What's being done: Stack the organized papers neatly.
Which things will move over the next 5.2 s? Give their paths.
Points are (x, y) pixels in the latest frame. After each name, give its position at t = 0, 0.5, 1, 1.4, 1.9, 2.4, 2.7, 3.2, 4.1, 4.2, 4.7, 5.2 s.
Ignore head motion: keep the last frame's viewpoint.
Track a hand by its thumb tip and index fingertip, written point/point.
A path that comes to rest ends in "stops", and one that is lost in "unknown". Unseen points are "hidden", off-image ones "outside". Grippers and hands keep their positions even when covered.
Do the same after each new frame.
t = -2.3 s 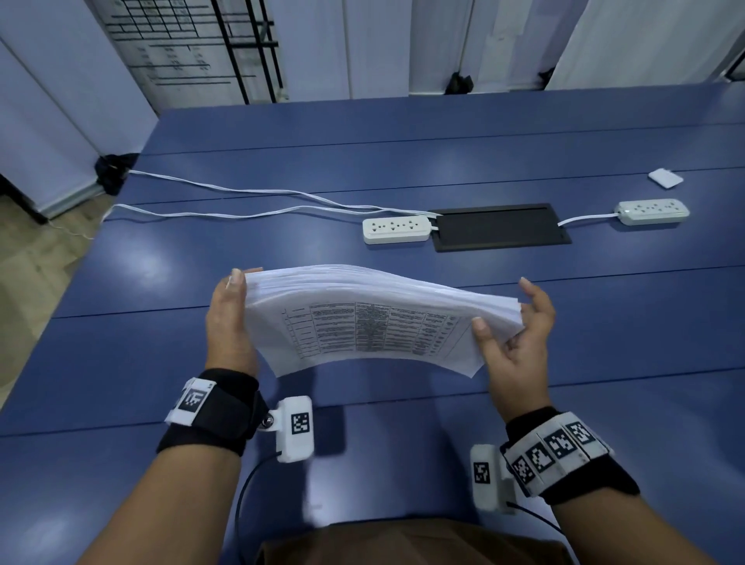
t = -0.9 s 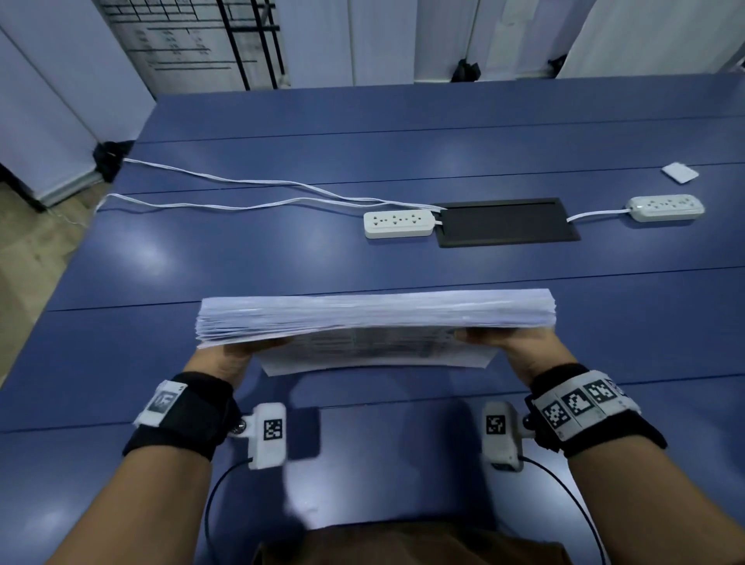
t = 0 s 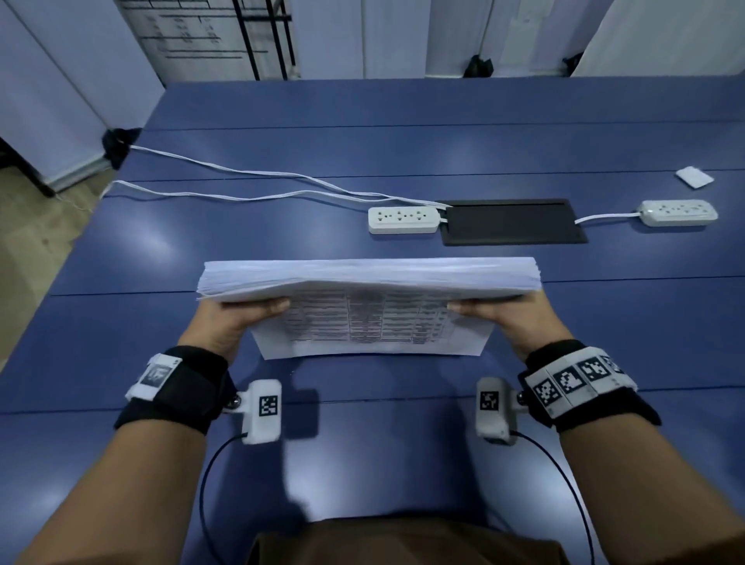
stack of printed papers: (370, 303) (370, 299) (366, 296) (366, 320) (369, 321) (362, 323) (363, 325) (366, 329) (373, 355) (376, 398) (368, 434) (367, 433)
left hand: (290, 312)/(282, 280) (285, 306)/(276, 272) (284, 304)/(270, 275) (295, 326)/(292, 296) (296, 331)/(291, 300) (293, 332)/(288, 297) (292, 335)/(288, 300) (290, 341)/(285, 301) (302, 337)/(295, 317) (305, 367)/(298, 346) (305, 415)/(296, 389) (303, 412)/(295, 388)
right hand: (454, 314)/(459, 280) (459, 313)/(462, 279) (454, 308)/(465, 274) (478, 307)/(490, 267) (488, 313)/(476, 289) (501, 309)/(494, 301) (505, 312)/(494, 311) (515, 311)/(508, 313) (510, 285)/(502, 290) (500, 310)/(492, 316) (465, 357)/(461, 361) (461, 362)/(459, 361)

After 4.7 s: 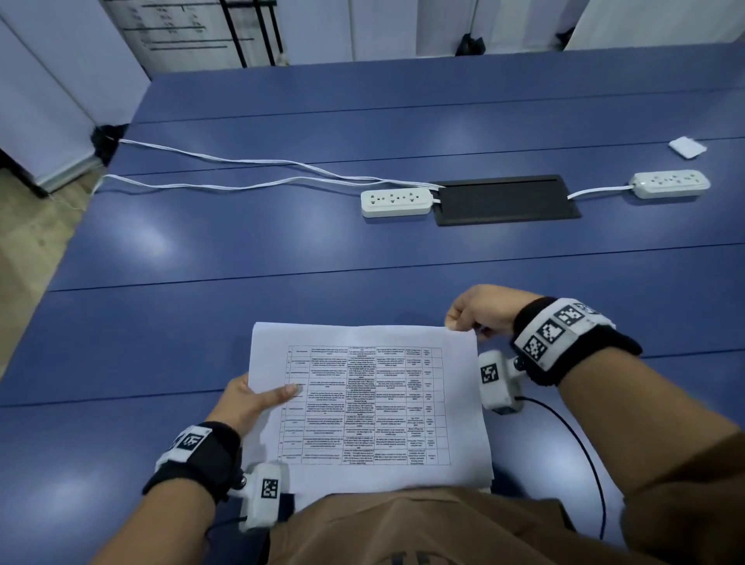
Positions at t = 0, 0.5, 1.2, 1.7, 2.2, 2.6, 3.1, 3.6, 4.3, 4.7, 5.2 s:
stack of printed papers: (367, 409) (366, 409) (365, 409) (366, 409) (366, 408) (354, 370) (345, 293) (342, 298) (339, 298) (344, 302) (343, 309)
left hand: (305, 392)/(296, 371) (303, 390)/(295, 370) (300, 393)/(293, 371) (300, 385)/(292, 370) (296, 381)/(293, 367) (281, 354)/(280, 339) (274, 308)/(264, 285) (269, 326)/(265, 288) (265, 327)/(261, 287) (261, 334)/(260, 293) (255, 337)/(256, 298)
right hand: (459, 331)/(455, 335) (456, 337)/(454, 336) (443, 362)/(456, 319) (447, 355)/(450, 328) (449, 350)/(448, 333) (489, 308)/(486, 286) (469, 280)/(461, 230) (437, 289)/(451, 249) (462, 295)/(437, 265) (431, 312)/(500, 238) (439, 326)/(458, 283)

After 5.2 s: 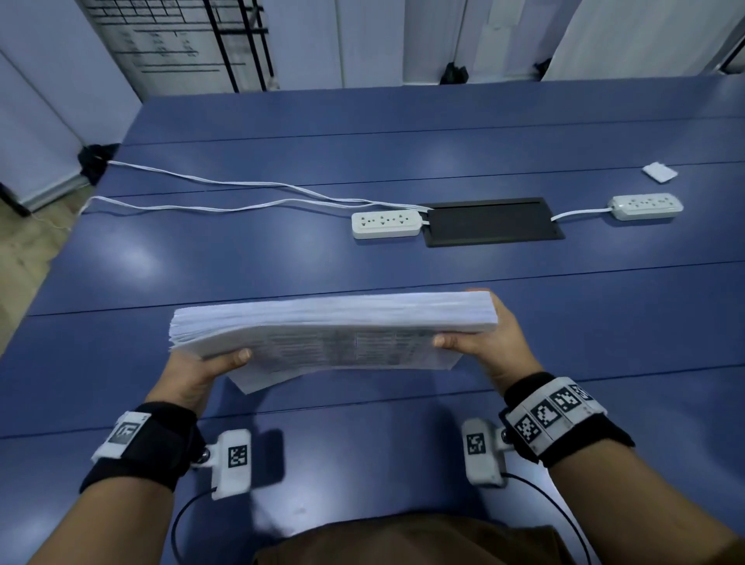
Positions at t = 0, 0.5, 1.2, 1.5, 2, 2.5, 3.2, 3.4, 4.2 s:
stack of printed papers: (335, 334) (337, 333) (338, 333) (339, 334) (340, 331) (340, 328) (374, 391) (340, 420) (339, 431)
left hand: (246, 365)/(247, 324) (251, 373)/(254, 328) (265, 373)/(258, 332) (266, 374)/(259, 330) (263, 364)/(259, 332) (262, 354)/(258, 332) (279, 381)/(294, 372) (272, 406)/(269, 403) (253, 411)/(250, 402)
right hand: (431, 350)/(449, 306) (439, 357)/(445, 305) (452, 332)/(479, 290) (457, 329)/(479, 305) (473, 333)/(456, 328) (479, 335)/(459, 319) (448, 323)/(453, 311) (421, 369)/(417, 362) (425, 367)/(396, 356)

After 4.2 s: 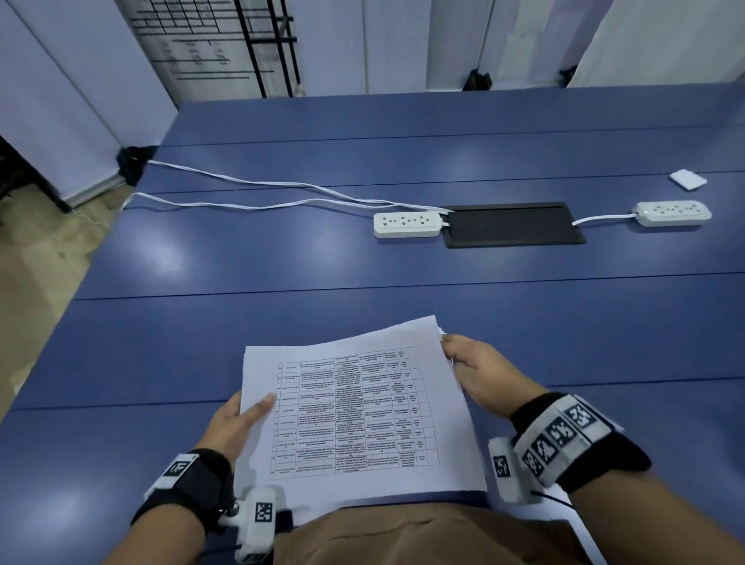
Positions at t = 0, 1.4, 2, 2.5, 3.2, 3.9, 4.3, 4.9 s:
stack of printed papers: (357, 416) (352, 425) (385, 273) (382, 309) stops
left hand: (277, 393)/(274, 386) (290, 408)/(279, 381) (292, 284)/(284, 261) (304, 305)/(291, 273) (283, 260)/(271, 267) (296, 287)/(278, 268) (310, 319)/(295, 292) (308, 313)/(296, 289)
right hand: (443, 359)/(415, 347) (423, 383)/(422, 345) (481, 285)/(491, 264) (467, 320)/(477, 285) (473, 319)/(484, 287) (485, 319)/(486, 305) (496, 307)/(489, 311) (491, 306)/(490, 306)

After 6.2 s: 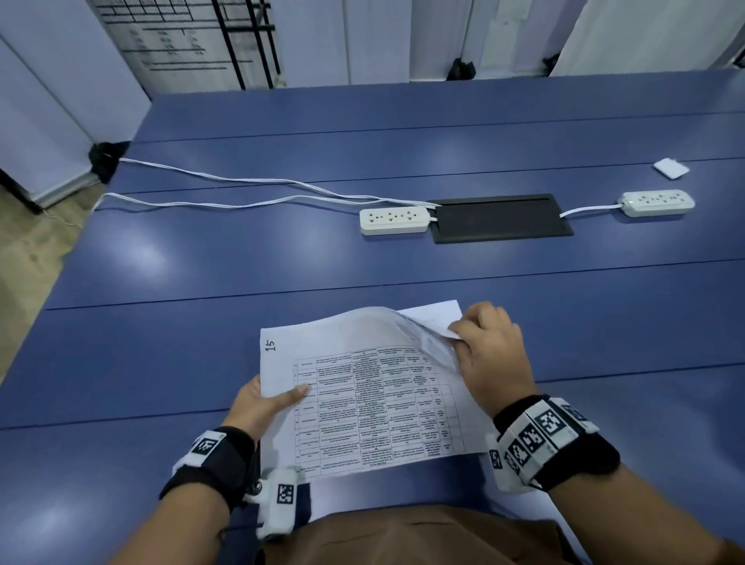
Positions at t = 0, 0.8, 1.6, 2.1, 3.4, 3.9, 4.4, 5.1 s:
stack of printed papers: (370, 394) (382, 381) (380, 359) (377, 295) (381, 304) (374, 315) (382, 315) (387, 241)
left hand: (312, 388)/(298, 371) (287, 381)/(283, 382) (292, 351)/(291, 320) (290, 294)/(270, 271) (304, 317)/(293, 286) (313, 329)/(303, 304) (314, 331)/(300, 304) (316, 262)/(308, 233)
right hand: (457, 340)/(454, 344) (501, 285)/(497, 289) (453, 350)/(474, 323) (462, 296)/(478, 269) (465, 308)/(469, 279) (480, 292)/(477, 281) (362, 290)/(351, 287) (451, 249)/(460, 217)

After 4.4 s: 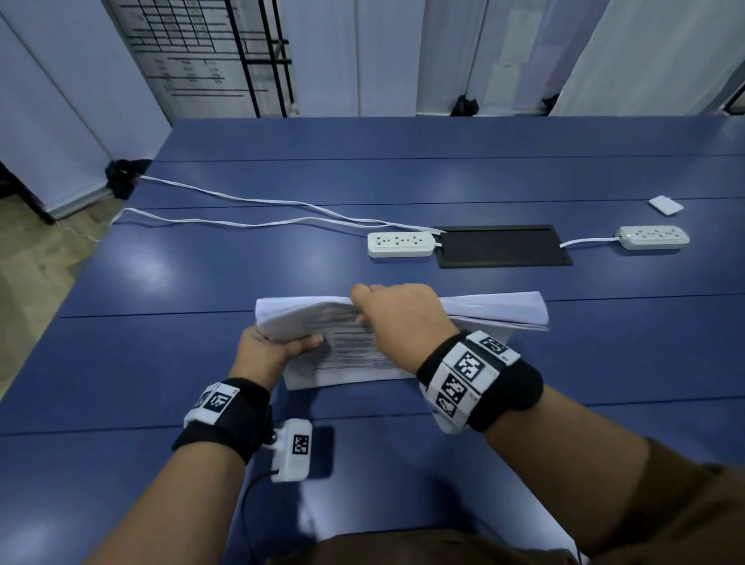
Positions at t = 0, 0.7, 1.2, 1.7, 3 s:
stack of printed papers: (390, 334) (399, 264) (398, 264) (393, 280) (430, 358)
left hand: (323, 347)/(310, 321) (330, 281)/(325, 253) (335, 299)/(328, 272) (341, 334)/(335, 310) (380, 368)/(366, 370)
right hand: (373, 309)/(363, 306) (459, 273)/(468, 244) (450, 290)/(456, 263) (434, 330)/(437, 302) (468, 367)/(486, 361)

